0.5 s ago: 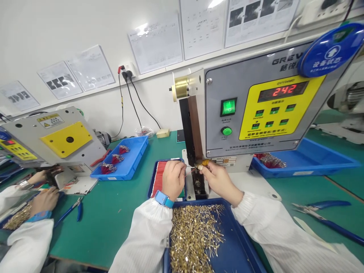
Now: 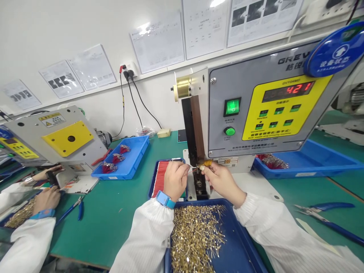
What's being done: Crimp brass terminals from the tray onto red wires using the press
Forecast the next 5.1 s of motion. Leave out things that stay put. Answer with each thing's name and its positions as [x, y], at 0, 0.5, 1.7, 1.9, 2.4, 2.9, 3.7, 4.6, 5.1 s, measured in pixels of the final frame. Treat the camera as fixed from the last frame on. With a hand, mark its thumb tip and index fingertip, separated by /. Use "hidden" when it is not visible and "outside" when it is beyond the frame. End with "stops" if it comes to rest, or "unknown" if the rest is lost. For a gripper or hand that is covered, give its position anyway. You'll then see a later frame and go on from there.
red and green wires with brass terminal: [195, 168] [194, 168] [202, 195] [204, 192] [210, 190] [210, 188] [211, 188] [210, 188] [210, 194]
left hand: [186, 169]/[190, 168] [186, 169]/[190, 168] [190, 179]/[195, 177] [206, 193]/[207, 192] [209, 193]/[209, 196] [207, 186]/[208, 192] [207, 187]/[211, 187] [208, 189]/[211, 182] [207, 186]/[210, 187]
right hand: [201, 165]/[204, 172] [201, 165]/[203, 172] [210, 186]/[212, 193] [210, 187]/[214, 194] [214, 187]/[216, 192] [217, 186]/[216, 188] [214, 188]/[213, 191] stops

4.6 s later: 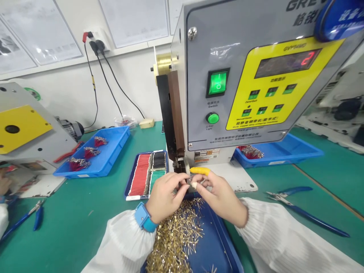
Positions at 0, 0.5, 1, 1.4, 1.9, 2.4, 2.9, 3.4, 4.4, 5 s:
red and green wires with brass terminal: [189, 184] [189, 191] [187, 188] [187, 186] [184, 187] [181, 186] [183, 193] [180, 188] [182, 180] [182, 183]
blue-handled cutting pliers: [294, 202] [294, 202] [294, 202] [294, 202] [294, 202] [294, 202] [295, 202] [262, 194] [200, 179] [198, 178]
left hand: [187, 185]/[191, 178] [186, 183]/[189, 183] [183, 182]/[189, 181] [185, 182]/[189, 182] [183, 181]/[186, 180] [177, 177]/[180, 176] [179, 180]/[183, 181] [176, 177]/[179, 178] [175, 173]/[177, 173] [177, 175]/[179, 174]
right hand: [195, 183]/[193, 182] [195, 185]/[193, 184] [193, 186]/[193, 187] [191, 187]/[191, 187] [192, 191]/[192, 190] [209, 195]/[213, 193] [296, 207]/[308, 217] unknown

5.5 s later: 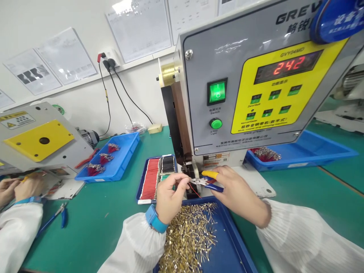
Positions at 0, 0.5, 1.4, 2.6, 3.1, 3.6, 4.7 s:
red and green wires with brass terminal: [192, 187] [191, 188] [191, 188] [191, 188] [191, 188] [190, 185] [215, 172]
blue-handled cutting pliers: [208, 183] [208, 183] [208, 183] [208, 183] [208, 183] [252, 203] [301, 208]
left hand: [186, 178]/[188, 178] [185, 177]/[187, 178] [186, 177]/[187, 178] [186, 177]/[188, 178] [185, 178]/[187, 178] [185, 179]/[186, 183] [189, 180]/[189, 187]
right hand: [212, 183]/[203, 173] [212, 184]/[203, 176] [211, 184]/[204, 175] [212, 184]/[204, 174] [212, 184]/[204, 173] [255, 207]/[246, 195] [220, 168]/[218, 167]

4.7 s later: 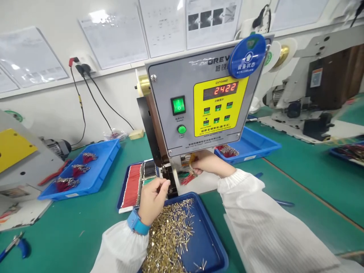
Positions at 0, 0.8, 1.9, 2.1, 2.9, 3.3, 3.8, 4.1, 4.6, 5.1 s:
left hand: [168, 181]/[168, 188] [168, 181]/[168, 188] [134, 161]/[137, 162] [131, 175]/[133, 175] [130, 175]/[133, 178] [130, 177]/[134, 178] [129, 175]/[133, 176] [142, 173]/[147, 173] [147, 179]/[151, 182] [148, 175]/[150, 175]

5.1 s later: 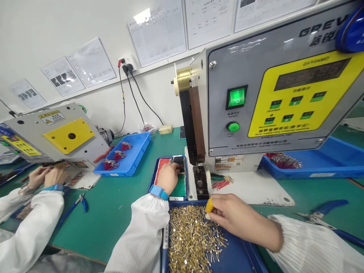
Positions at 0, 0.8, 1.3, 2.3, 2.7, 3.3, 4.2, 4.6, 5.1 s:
bunch of short colored wires: [178, 168] [181, 166] [191, 165] stops
small brass terminal: hidden [202, 190] [201, 166] stops
left hand: [177, 169]/[179, 169] [179, 165]/[181, 168] [187, 166]/[190, 166] stops
right hand: [209, 212]/[214, 216] [204, 195]/[200, 189] [201, 168]/[204, 168] [200, 166]/[204, 170] stops

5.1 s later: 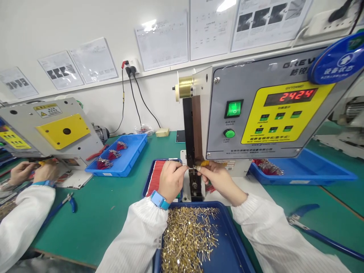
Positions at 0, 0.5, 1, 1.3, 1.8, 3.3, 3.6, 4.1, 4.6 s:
bunch of short colored wires: [189, 168] [188, 168] [188, 168] [190, 168] [216, 179] hidden hidden hidden hidden
small brass terminal: [195, 168] [195, 168] [195, 168] [196, 168] [224, 179] hidden hidden hidden hidden
left hand: [183, 169]/[188, 168] [184, 169]/[187, 170] [185, 169]/[187, 170] [184, 169]/[187, 169] [176, 166]/[179, 167] [171, 175]/[173, 179] [172, 175]/[174, 179] [172, 174]/[174, 178] [172, 170]/[174, 172]
right hand: [197, 166]/[200, 171] [198, 167]/[200, 170] [198, 167]/[200, 170] [198, 165]/[201, 171] [224, 174]/[225, 178] [198, 214]/[205, 218] [200, 212]/[203, 215] [197, 216]/[199, 216] [202, 216]/[203, 219]

